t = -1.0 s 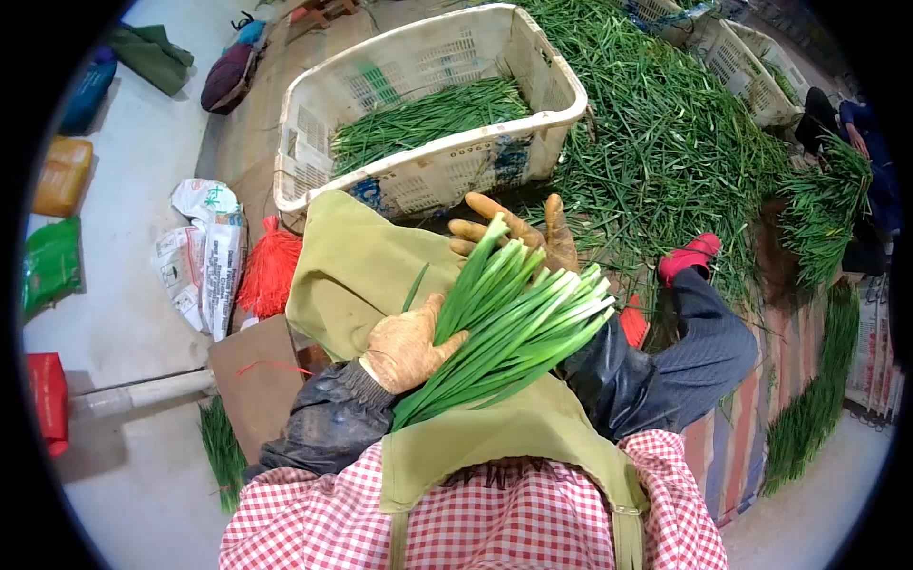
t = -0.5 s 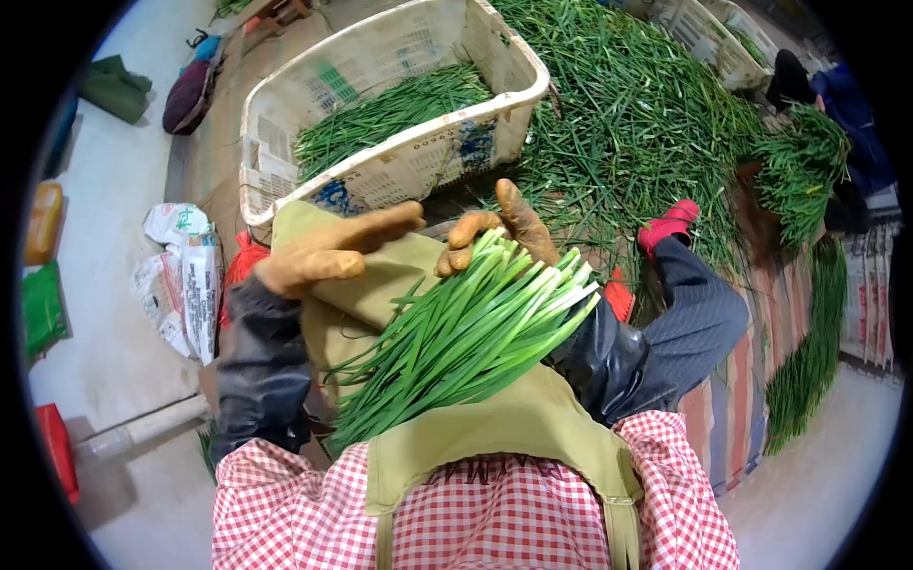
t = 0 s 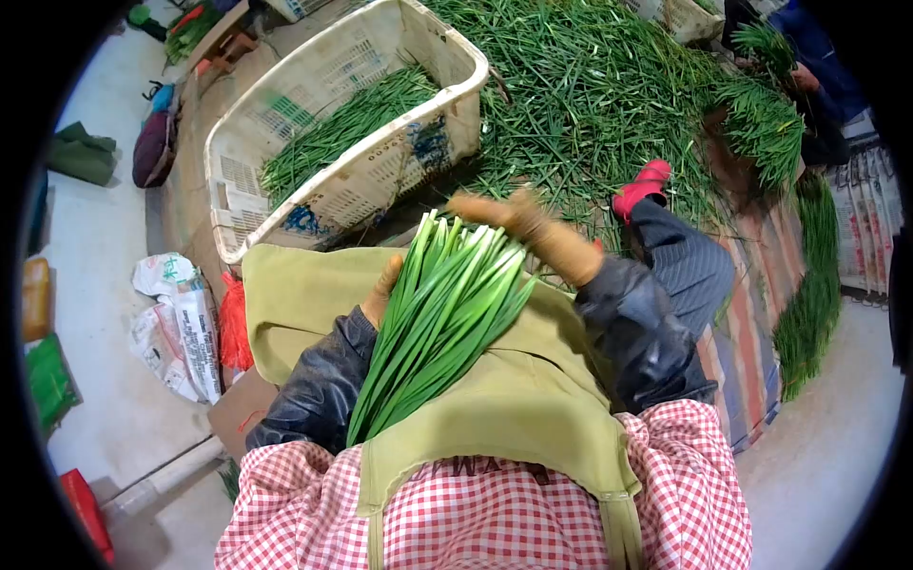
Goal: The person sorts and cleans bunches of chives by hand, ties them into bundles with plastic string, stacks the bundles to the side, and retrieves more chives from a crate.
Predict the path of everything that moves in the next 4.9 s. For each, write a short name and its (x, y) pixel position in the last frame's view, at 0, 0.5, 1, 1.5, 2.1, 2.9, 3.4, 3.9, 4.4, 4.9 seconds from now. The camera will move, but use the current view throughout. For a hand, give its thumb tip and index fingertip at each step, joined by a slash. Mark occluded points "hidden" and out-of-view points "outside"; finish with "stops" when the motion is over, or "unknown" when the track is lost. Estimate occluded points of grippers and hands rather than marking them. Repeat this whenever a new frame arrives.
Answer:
bunch of green chives: (439, 316) (436, 312) (438, 334) (438, 333) (447, 342) (447, 332) (448, 327) (476, 272) (315, 42) (336, 126)
left hand: (392, 257)/(447, 252) (390, 258)/(436, 244) (427, 276)/(482, 293) (460, 321)/(432, 251) (466, 312)/(460, 288) (456, 302)/(463, 281) (459, 300)/(461, 279) (477, 284)/(451, 205) (278, 158)/(366, 130) (357, 199)/(381, 186)
right hand: (534, 193)/(479, 184) (583, 240)/(536, 229) (467, 243)/(449, 205) (435, 221)/(423, 232) (471, 232)/(459, 246) (497, 285)/(492, 300) (497, 242)/(468, 236) (523, 116)/(518, 127) (321, 168)/(306, 165) (346, 153)/(342, 160)

